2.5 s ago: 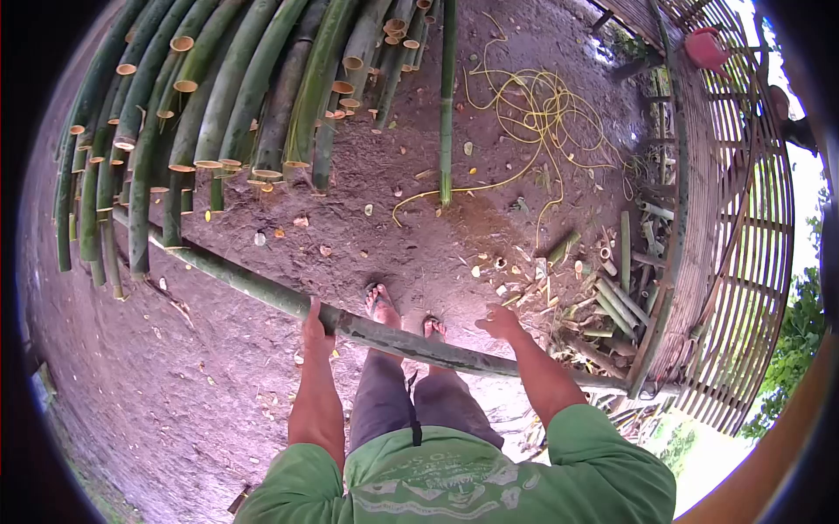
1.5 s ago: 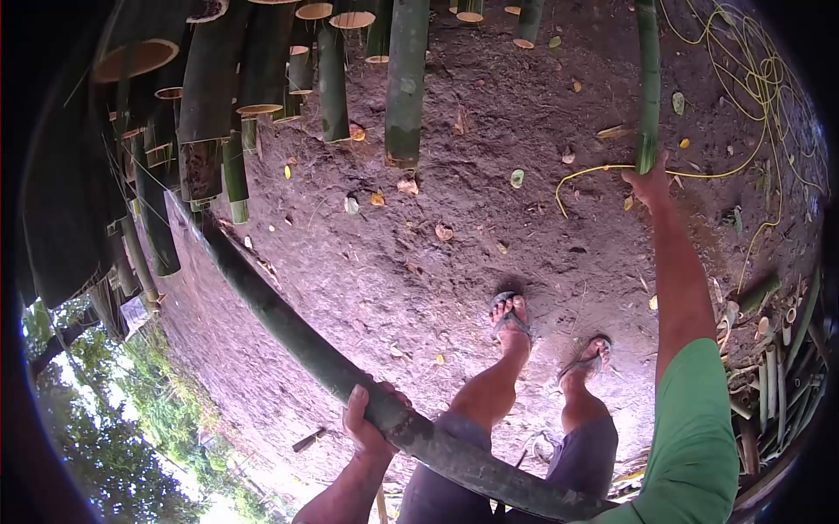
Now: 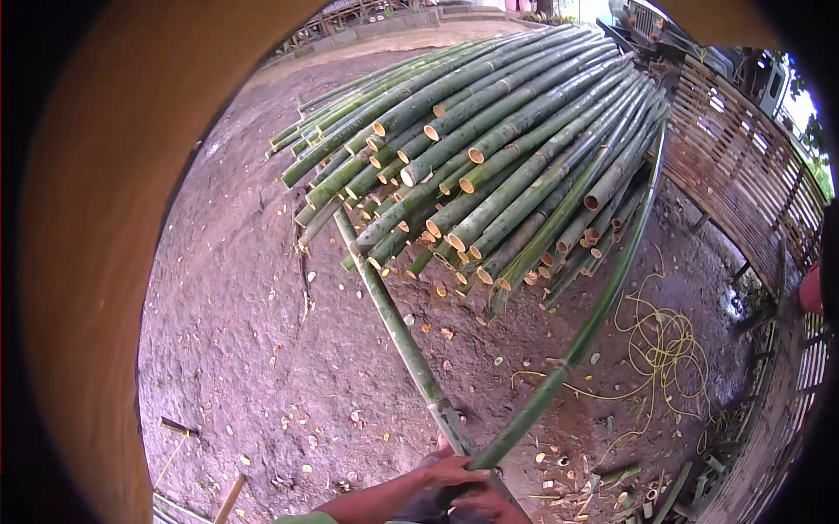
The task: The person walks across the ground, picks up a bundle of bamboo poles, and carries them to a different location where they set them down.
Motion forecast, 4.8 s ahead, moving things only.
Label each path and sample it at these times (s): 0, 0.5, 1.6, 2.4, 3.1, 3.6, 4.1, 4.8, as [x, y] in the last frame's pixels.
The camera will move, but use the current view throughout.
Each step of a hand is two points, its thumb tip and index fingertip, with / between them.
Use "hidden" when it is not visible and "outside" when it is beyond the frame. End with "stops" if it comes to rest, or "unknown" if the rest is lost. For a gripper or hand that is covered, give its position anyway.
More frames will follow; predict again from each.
long dark green bamboo pole: [613, 288] [582, 319] [379, 88] [353, 121] [353, 121] [353, 121] [353, 121] hidden
left hand: [490, 474]/[482, 466] outside/[365, 523] [249, 165]/[217, 143] [290, 436]/[289, 430] [248, 374]/[252, 380] [212, 272]/[217, 267] unknown
right hand: [455, 502]/[449, 486] [540, 448]/[524, 444] [360, 406]/[372, 362] [428, 411]/[440, 383] [405, 388]/[425, 383] [189, 266]/[194, 266] [163, 222]/[163, 225] [203, 160]/[206, 162]

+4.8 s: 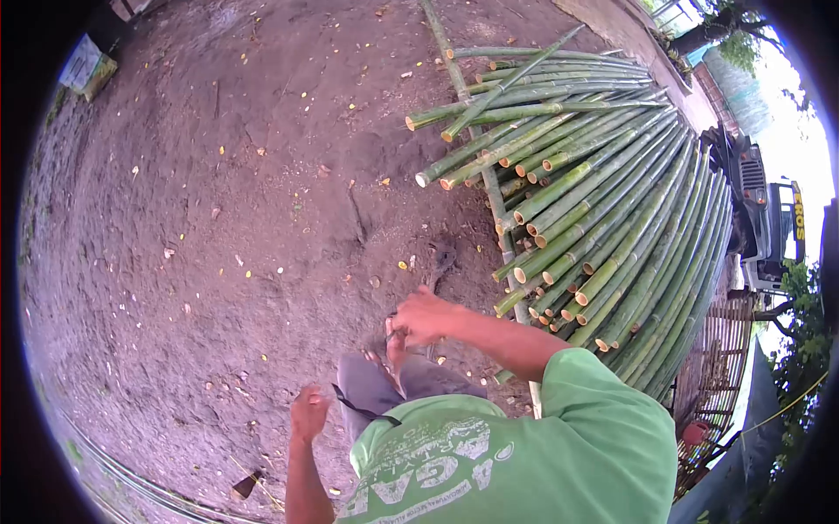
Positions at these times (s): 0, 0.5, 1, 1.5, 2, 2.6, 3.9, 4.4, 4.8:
thin green bamboo pole: [514, 79] [514, 79] [514, 79] [514, 79] [514, 79] [514, 79] [514, 79] [548, 32] [557, 40]
thick green bamboo pole: [537, 111] [537, 111] [537, 111] [537, 111] [528, 72] [525, 62] [525, 62] hidden hidden
left hand: [330, 401]/[319, 390] [262, 374]/[261, 371] [134, 308]/[134, 303] [333, 444]/[330, 441] [270, 390]/[265, 384] [256, 244]/[257, 251] [201, 106]/[200, 115] [230, 118]/[228, 131] [261, 38]/[258, 45]
right hand: [411, 343]/[405, 333] [424, 192]/[422, 183] [469, 214]/[475, 206] [377, 108]/[384, 102] [397, 59]/[407, 57] [474, 137]/[479, 137] [470, 35]/[479, 39] [481, 42]/[493, 48] [476, 81]/[478, 90]

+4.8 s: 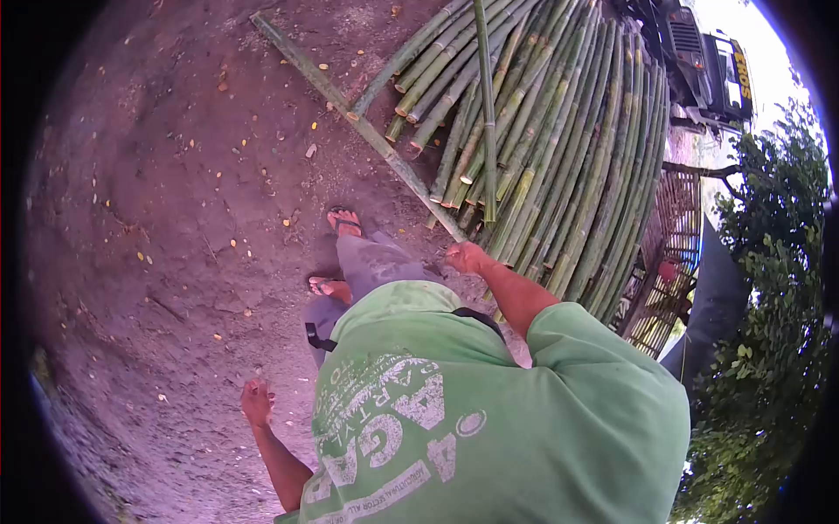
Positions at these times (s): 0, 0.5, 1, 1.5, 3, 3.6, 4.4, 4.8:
left hand: [262, 382]/[260, 380] [241, 277]/[238, 271] [231, 328]/[228, 323] [268, 264]/[264, 258] [325, 251]/[321, 240] [416, 351]/[406, 332] [427, 275]/[422, 264] [456, 281]/[450, 268]
right hand: [449, 266]/[449, 262] [465, 327]/[467, 326] [440, 352]/[439, 349] [434, 336]/[434, 337] [402, 391]/[401, 389] [486, 380]/[487, 377] [491, 394]/[486, 391] [452, 407]/[447, 405]

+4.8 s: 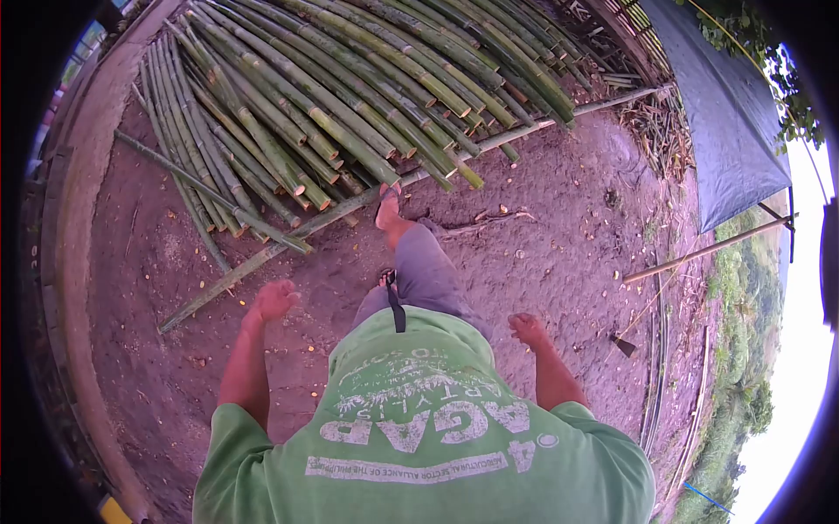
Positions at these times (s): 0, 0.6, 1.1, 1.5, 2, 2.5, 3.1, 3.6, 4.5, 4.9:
left hand: [298, 299]/[293, 294] [314, 340]/[307, 336] [342, 336]/[337, 332] [334, 387]/[334, 389] [338, 364]/[332, 364] [326, 370]/[327, 371] [282, 369]/[281, 367] [279, 303]/[279, 303] [480, 299]/[474, 295] [559, 273]/[555, 268]
right hand: [509, 318]/[509, 318] [494, 328]/[494, 320] [536, 284]/[538, 282] [432, 260]/[432, 247] [494, 265]/[496, 262] [527, 285]/[524, 280] [425, 304]/[428, 292] [466, 396]/[466, 391] [501, 418]/[494, 417] [460, 418]/[451, 419]

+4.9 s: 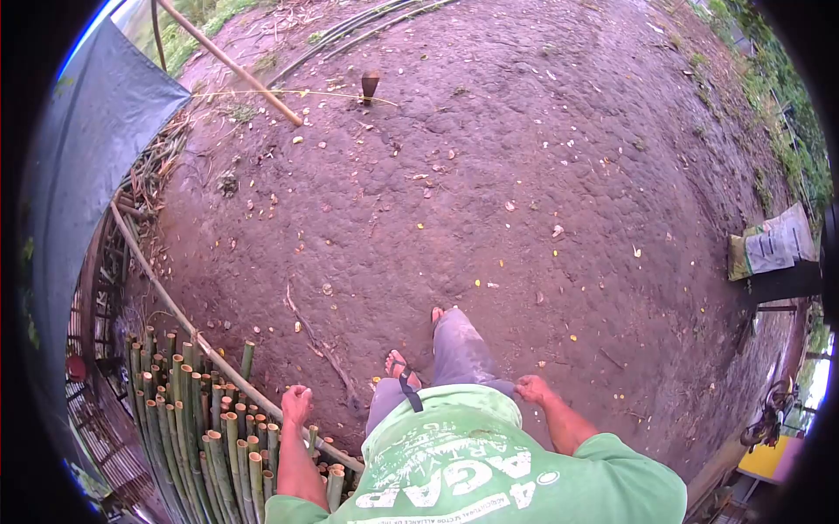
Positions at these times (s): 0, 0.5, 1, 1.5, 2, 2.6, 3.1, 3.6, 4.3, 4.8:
left hand: [311, 391]/[310, 391] [374, 300]/[367, 299] [440, 162]/[435, 167] [459, 35]/[454, 37] [427, 65]/[424, 71] [356, 17]/[355, 20] [343, 13]/[342, 16] [277, 35]/[277, 37] [257, 25]/[259, 28] [234, 33]/[233, 36]
right hand: [512, 387]/[517, 383] [549, 286]/[554, 288] [588, 219]/[593, 230] [577, 122]/[580, 127] [513, 30]/[516, 33] [433, 4]/[436, 8] outside outside/[340, 3] outside outside/[283, 1]

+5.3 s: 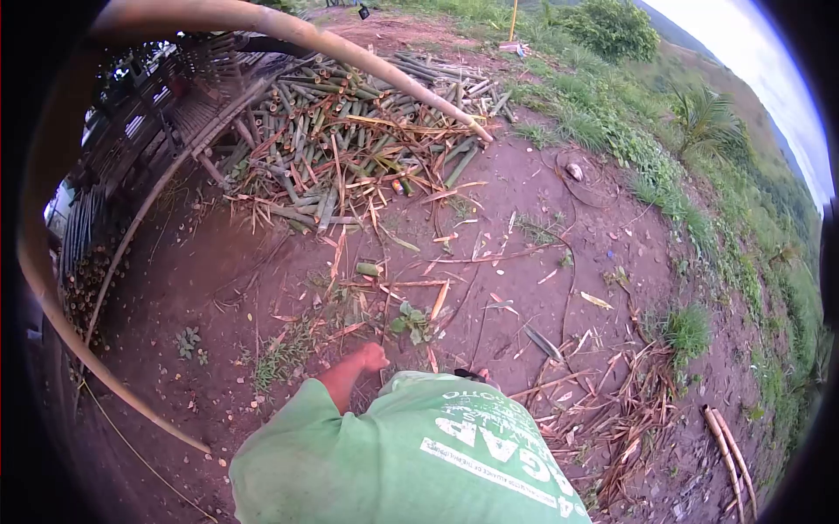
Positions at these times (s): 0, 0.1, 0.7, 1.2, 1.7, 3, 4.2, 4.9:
left hand: [385, 365]/[377, 366] [391, 365]/[389, 367] [488, 206]/[483, 210] [526, 150]/[522, 152] [539, 116]/[537, 119] [529, 58]/[528, 59] [523, 47]/[522, 49] [502, 33]/[500, 35]
right hand: [515, 448]/[514, 450] [556, 424]/[553, 427] [588, 293]/[589, 297] [614, 219]/[614, 225] [614, 137]/[616, 140] [582, 65]/[584, 70] [568, 67]/[568, 68] [540, 41]/[541, 43]

